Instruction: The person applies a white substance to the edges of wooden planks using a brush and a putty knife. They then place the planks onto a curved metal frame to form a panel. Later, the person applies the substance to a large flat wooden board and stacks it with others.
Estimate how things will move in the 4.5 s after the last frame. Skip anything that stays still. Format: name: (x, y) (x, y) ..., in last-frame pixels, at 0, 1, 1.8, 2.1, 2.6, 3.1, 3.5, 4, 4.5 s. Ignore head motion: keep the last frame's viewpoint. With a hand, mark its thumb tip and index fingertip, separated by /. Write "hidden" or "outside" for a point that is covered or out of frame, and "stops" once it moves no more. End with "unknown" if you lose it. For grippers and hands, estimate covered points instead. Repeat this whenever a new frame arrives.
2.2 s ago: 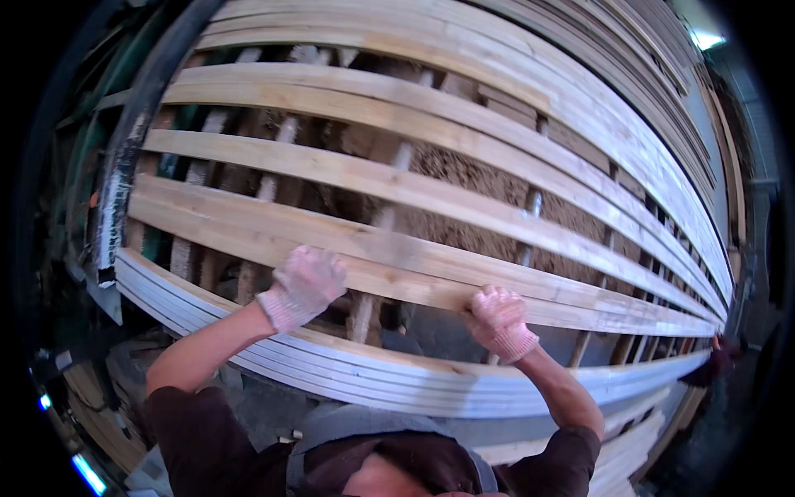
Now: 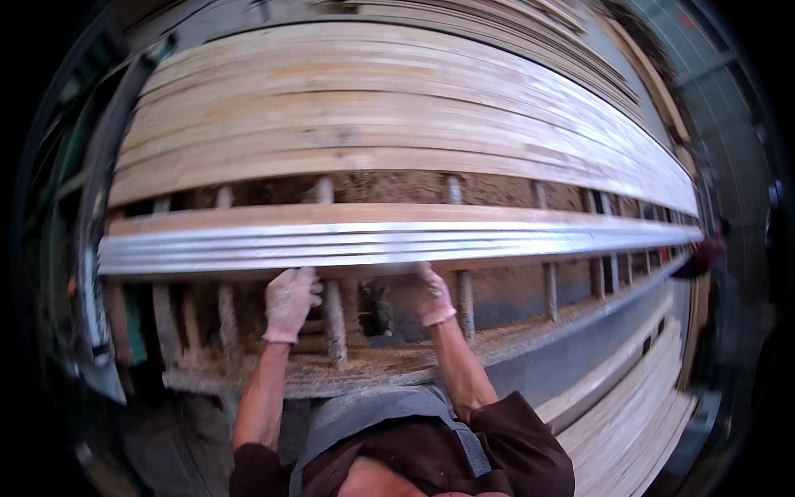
long wooden plank with a dark patch: hidden (443, 226) (457, 287) (389, 299) (357, 272) (398, 271) (416, 281) (397, 278) (454, 281)
stack of planks with white-coated edges: (366, 242) (432, 203) (440, 241) (365, 240) (365, 240) hidden hidden hidden hidden
left hand: (308, 267)/(316, 277) (285, 278)/(284, 287) (331, 348)/(337, 349) (331, 364)/(337, 357) (355, 365)/(353, 356) (365, 400)/(358, 393) (357, 424)/(354, 417) (326, 440)/(326, 433) (331, 429)/(335, 421)
right hand: (420, 262)/(396, 250) (406, 229)/(393, 221) (409, 293)/(399, 299) (406, 299)/(404, 306) (429, 279)/(420, 283) (421, 279)/(412, 287) (424, 291)/(418, 297) (406, 293)/(402, 282) (403, 303)/(400, 288)

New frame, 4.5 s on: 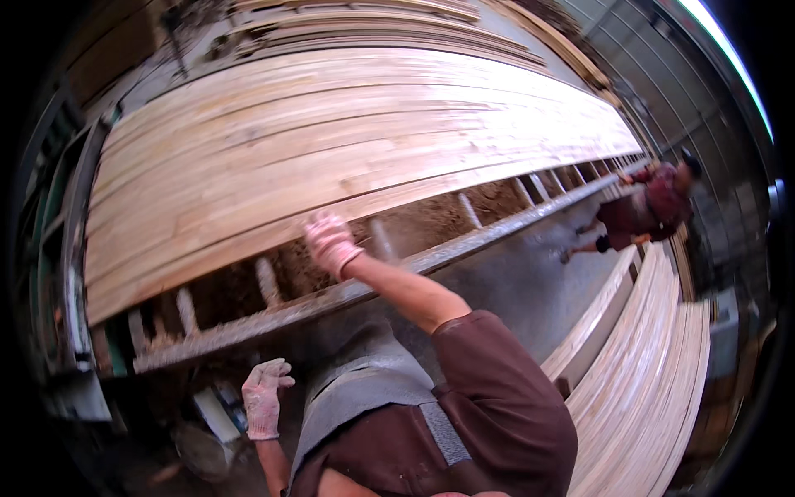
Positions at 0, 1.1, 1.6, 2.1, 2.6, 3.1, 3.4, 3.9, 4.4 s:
long wooden plank with a dark patch: (354, 209) (422, 196) (430, 200) (378, 216) (367, 207) (365, 205) (435, 186) (563, 166) (593, 102)
left hand: (273, 367)/(279, 364) (266, 236)/(274, 243) (256, 242)/(268, 254) (310, 254)/(296, 247) (283, 225)/(292, 228) (284, 226)/(292, 229) (268, 239)/(269, 238) (251, 240)/(208, 255) unknown
right hand: (316, 239)/(311, 228) (420, 252)/(416, 250) (422, 244)/(418, 242) (436, 233)/(430, 231) (446, 194)/(446, 195) (448, 185)/(446, 189) (462, 195)/(462, 190) (570, 174)/(577, 164) (624, 116)/(626, 117)

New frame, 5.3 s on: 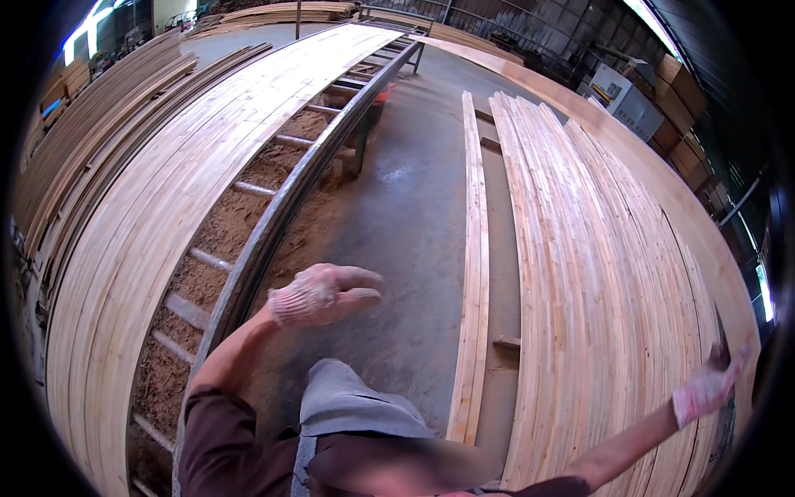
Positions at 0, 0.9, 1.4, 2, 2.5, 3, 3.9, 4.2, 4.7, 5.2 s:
long wooden plank with a dark patch: (658, 174) (553, 184) (574, 157) (540, 178) (506, 143) (409, 119) (349, 113) (320, 110) (320, 120) (325, 141)
left hand: (372, 297)/(374, 283) (551, 137)/(552, 150) (586, 144)/(584, 161) (597, 169)/(596, 180) (552, 130)/(550, 140) (359, 84)/(360, 91) (275, 97)/(269, 108) (257, 110)/(248, 122) (270, 124)/(264, 134) (291, 152)/(291, 155)
right hand: (722, 351)/(739, 337) (695, 398)/(689, 403) unknown

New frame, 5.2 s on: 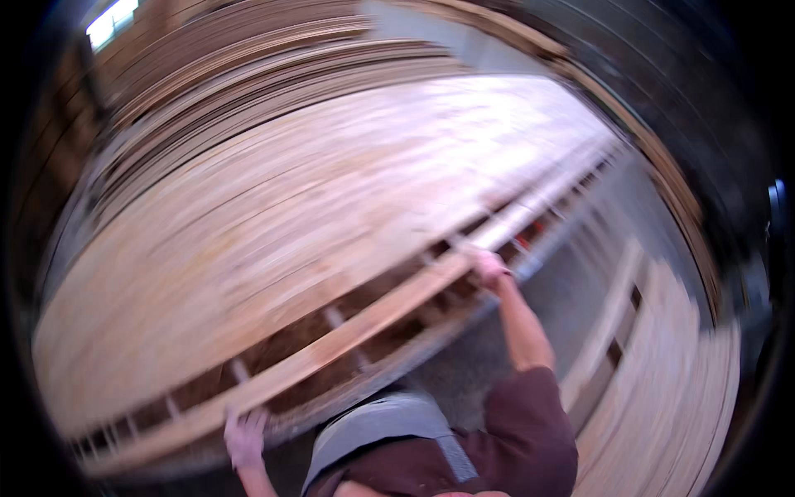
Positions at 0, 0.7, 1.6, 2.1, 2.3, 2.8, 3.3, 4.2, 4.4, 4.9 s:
long wooden plank with a dark patch: (391, 308) (270, 333) (92, 398) (92, 398) (92, 398) (92, 398) (92, 398) hidden hidden hidden
left hand: (230, 409)/(239, 400) (259, 354)/(271, 354) outside outside outside unknown
right hand: (469, 271)/(469, 260) (457, 242)/(463, 231) (173, 474)/(174, 470) outside outside (163, 491)/(170, 486) outside unknown

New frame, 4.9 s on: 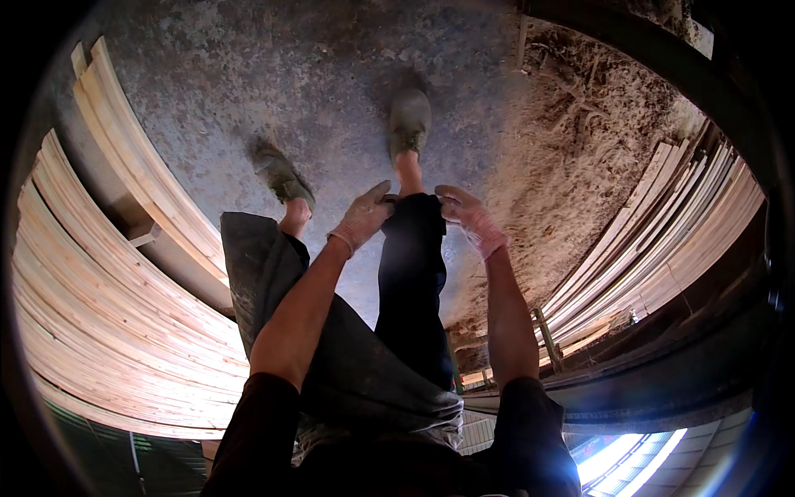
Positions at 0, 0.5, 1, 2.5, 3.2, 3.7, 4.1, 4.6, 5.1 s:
left hand: (392, 204)/(392, 186) (393, 246)/(387, 244) (384, 288)/(383, 298) (266, 316)/(280, 317) (379, 266)/(387, 249) (389, 273)/(384, 270) unknown
right hand: (442, 208)/(438, 191) (448, 241)/(459, 234) (445, 296)/(445, 297) (321, 306)/(327, 294) (454, 294)/(454, 284) (459, 292)/(457, 286) (577, 356)/(546, 336) (595, 327)/(587, 313) unknown

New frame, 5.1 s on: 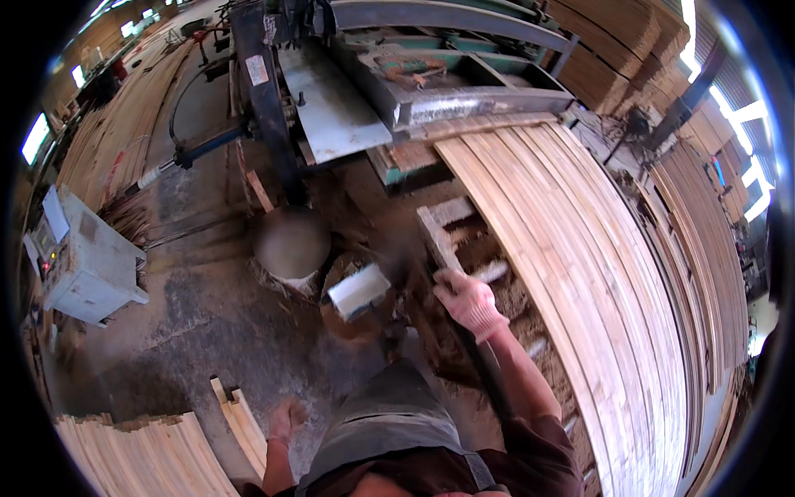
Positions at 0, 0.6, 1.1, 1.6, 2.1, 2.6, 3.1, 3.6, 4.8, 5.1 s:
left hand: (291, 398)/(294, 409) (340, 436)/(345, 445) (334, 426)/(338, 434) (290, 355)/(288, 346) (338, 9)/outside outside (299, 139)/(307, 110) (235, 374)/(238, 382) (130, 340)/(136, 343) (111, 258)/(113, 261)
right hand: (438, 288)/(439, 278) (392, 158)/(401, 144) (392, 137)/(395, 134) (421, 185)/(431, 169) (527, 302)/(535, 303) (519, 290)/(528, 296) (492, 233)/(503, 240) (442, 191)/(448, 193) (104, 203)/(105, 203) (120, 195)/(126, 196)

